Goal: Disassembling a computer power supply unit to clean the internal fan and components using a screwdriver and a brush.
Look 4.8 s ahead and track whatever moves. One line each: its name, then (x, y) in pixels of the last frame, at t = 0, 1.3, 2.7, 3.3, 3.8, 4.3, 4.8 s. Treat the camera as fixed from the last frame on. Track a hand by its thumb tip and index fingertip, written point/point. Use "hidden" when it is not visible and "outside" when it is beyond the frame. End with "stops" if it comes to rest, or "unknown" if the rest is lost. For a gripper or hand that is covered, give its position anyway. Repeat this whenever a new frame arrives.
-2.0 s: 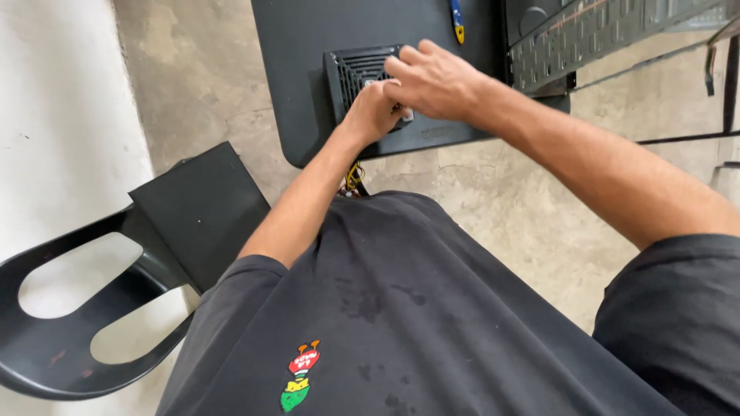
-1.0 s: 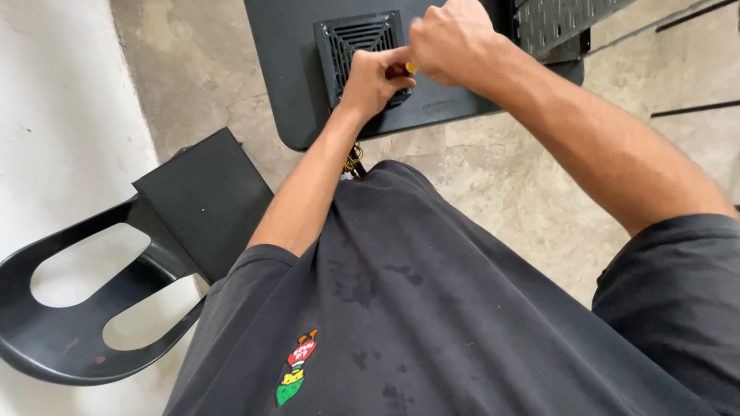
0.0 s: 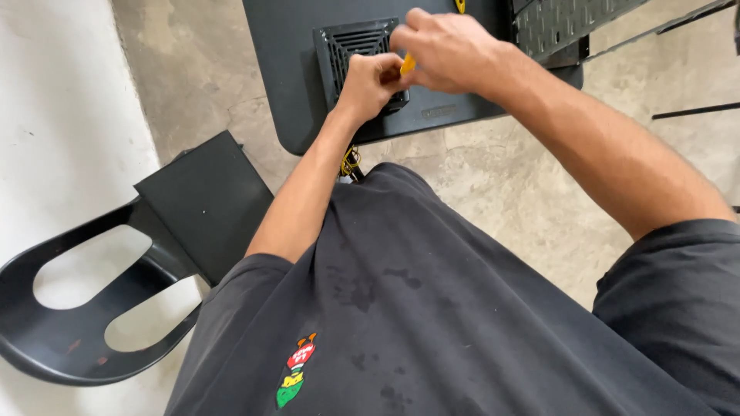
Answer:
yellow-handled screwdriver: (408, 65) (405, 70) (402, 52) (412, 49) (388, 37) (338, 52) (340, 57)
left hand: (416, 79)/(404, 83) (404, 87)/(415, 73) (409, 85)/(396, 62) (415, 85)/(401, 70) (385, 69)/(390, 56) (340, 87)/(345, 74) (342, 88)/(347, 77)
right hand: (401, 85)/(401, 45) (419, 63)/(400, 66) (398, 48)/(400, 21) (401, 48)/(413, 25) (388, 34)/(384, 18) (339, 52)/(333, 35) (344, 57)/(335, 44)

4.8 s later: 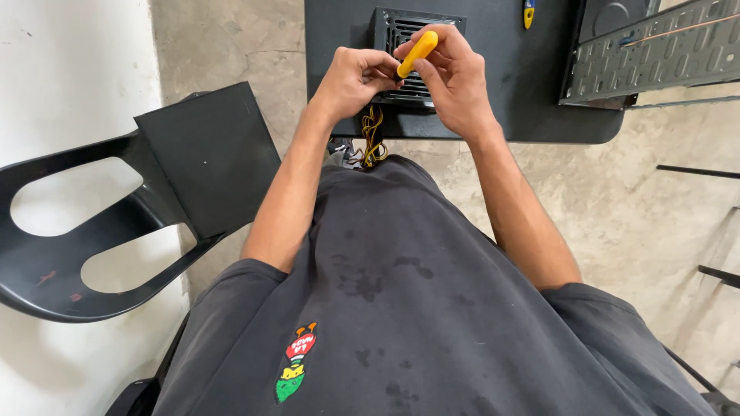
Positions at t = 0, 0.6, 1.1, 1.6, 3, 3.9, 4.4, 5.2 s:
yellow-handled screwdriver: (414, 58) (388, 81) (392, 82) (397, 83) (392, 77) (486, 26) (489, 61) (529, 3)
left hand: (398, 84)/(407, 74) (392, 93)/(391, 90) (396, 95)/(404, 88) (395, 90)/(403, 81) (408, 91)/(388, 78) (386, 85)/(383, 82) (396, 80)/(385, 80) outside/(440, 0)
right hand: (418, 58)/(414, 43) (404, 70)/(418, 75) (383, 65)/(416, 62) (417, 60)/(426, 68) (389, 63)/(386, 65) (503, 24)/(499, 18) (500, 70)/(504, 68) outside

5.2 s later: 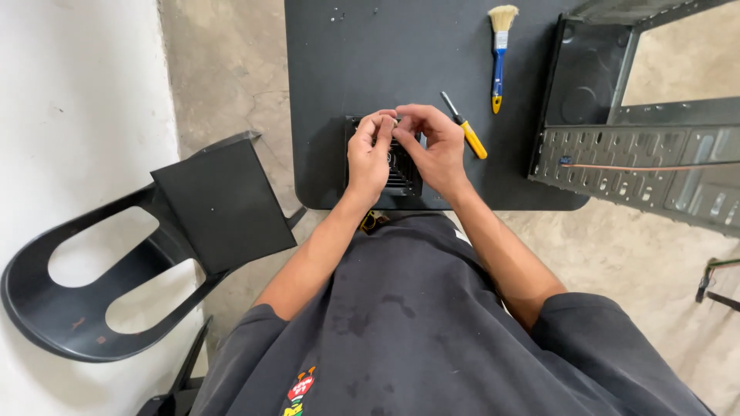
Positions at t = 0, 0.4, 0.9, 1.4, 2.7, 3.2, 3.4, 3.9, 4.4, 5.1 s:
black power supply cover with grille: (387, 156) (387, 156) (387, 156) (387, 156) (389, 178) (369, 267) (367, 275) (356, 277) (355, 274) (342, 265)
small screw: (394, 121) (383, 67) (373, 13) hidden hidden hidden hidden hidden hidden hidden
small screw: (410, 164) (410, 164) (410, 164) (410, 164) (410, 164) (410, 164) (410, 164) (410, 164) (389, 243) hidden
left hand: (387, 120)/(396, 128) (349, 126)/(350, 116) (311, 191)/(311, 183) (328, 180)/(321, 165) (348, 169)/(344, 146) (387, 203)/(393, 195) (390, 224)/(373, 249) (386, 228)/(395, 241) (382, 221)/(391, 235) (362, 209)/(347, 229)
right hand: (394, 127)/(399, 108) (389, 40)/(388, 43) (375, 20)/(373, 23) (408, 54)/(406, 55) (470, 183)/(447, 156) (426, 236)/(413, 208) (422, 246)/(409, 218) (414, 253)/(406, 221) (393, 246)/(393, 236) (406, 45)/(404, 51)

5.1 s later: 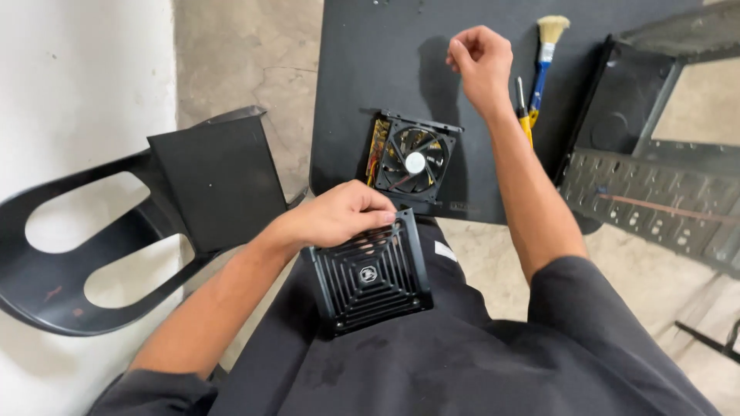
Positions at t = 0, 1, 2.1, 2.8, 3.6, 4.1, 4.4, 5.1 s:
black power supply cover with grille: (368, 274) (349, 282) (363, 286) (367, 291) (373, 294) (373, 289) (361, 282) (312, 295)
small screw: hidden hidden (413, 318) (413, 318) (416, 324) (416, 329) (424, 195) (435, 13)
left hand: (395, 216)/(377, 236) (363, 224)/(361, 246) (372, 250)/(381, 272) (374, 256)/(393, 276) (383, 264)/(398, 282) (384, 258)/(393, 273) (386, 275)/(379, 275) (308, 275)/(299, 276)
right hand: (455, 43)/(452, 49) (435, 5)/(435, 11) (412, 321)/(428, 283) (416, 321)/(418, 314) (417, 326)/(420, 328) (419, 342)/(416, 334) (462, 228)/(476, 233) (435, 10)/(445, 14)

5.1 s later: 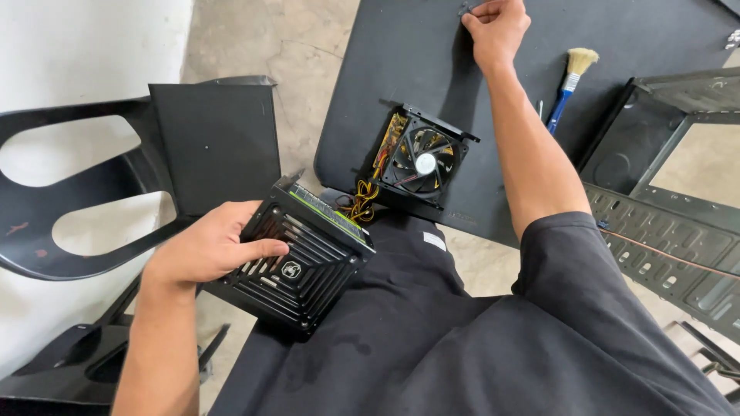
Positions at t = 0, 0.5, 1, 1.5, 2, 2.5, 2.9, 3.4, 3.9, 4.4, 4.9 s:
blue-handled paintbrush: (564, 95) (564, 95) (579, 86) (455, 191) (455, 371) (316, 392) (333, 340) (274, 352) (217, 403) outside (256, 378)
black power supply cover with grille: (291, 268) (293, 234) (259, 170) (350, 253) (320, 279) (311, 320) (290, 314) (250, 308) (227, 324) (210, 353) (221, 350)
left hand: (291, 247)/(281, 247) (285, 222)/(280, 207) (259, 120)/(247, 110) (384, 229)/(388, 208) (264, 251)/(333, 224) (274, 293)/(331, 285) (255, 287)/(304, 280) (222, 282)/(264, 271) (194, 294)/(256, 277) (176, 351)/(244, 281) (193, 350)/(263, 279)
right hand: (465, 11)/(474, 16) (498, 37)/(515, 28) (580, 115)/(585, 104) (444, 183)/(415, 180) (407, 328)/(405, 313) (348, 332)/(347, 314) (372, 300)/(368, 292) (329, 315)/(307, 292) (292, 359)/(267, 351) (261, 404)/(254, 385) (298, 342)/(309, 333)

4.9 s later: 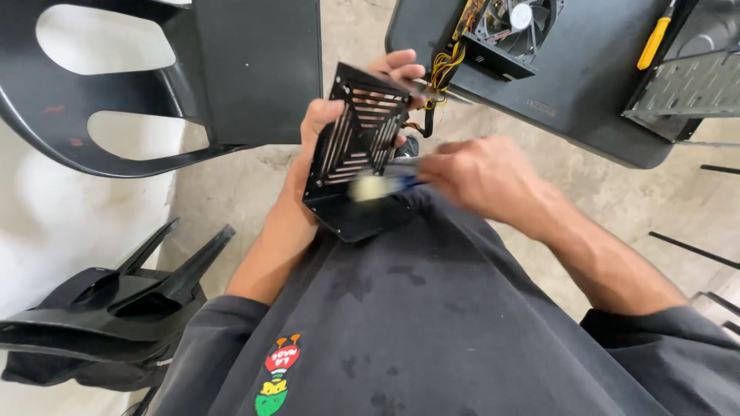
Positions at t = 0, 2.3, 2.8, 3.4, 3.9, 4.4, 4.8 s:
blue-handled paintbrush: (395, 184) hidden hidden hidden (606, 58) (575, 14) (619, 8)
black power supply cover with grille: (361, 141) outside outside outside outside outside outside
left hand: (350, 105)/(411, 57) outside outside outside outside outside outside
right hand: (420, 177)/(427, 173) outside unknown

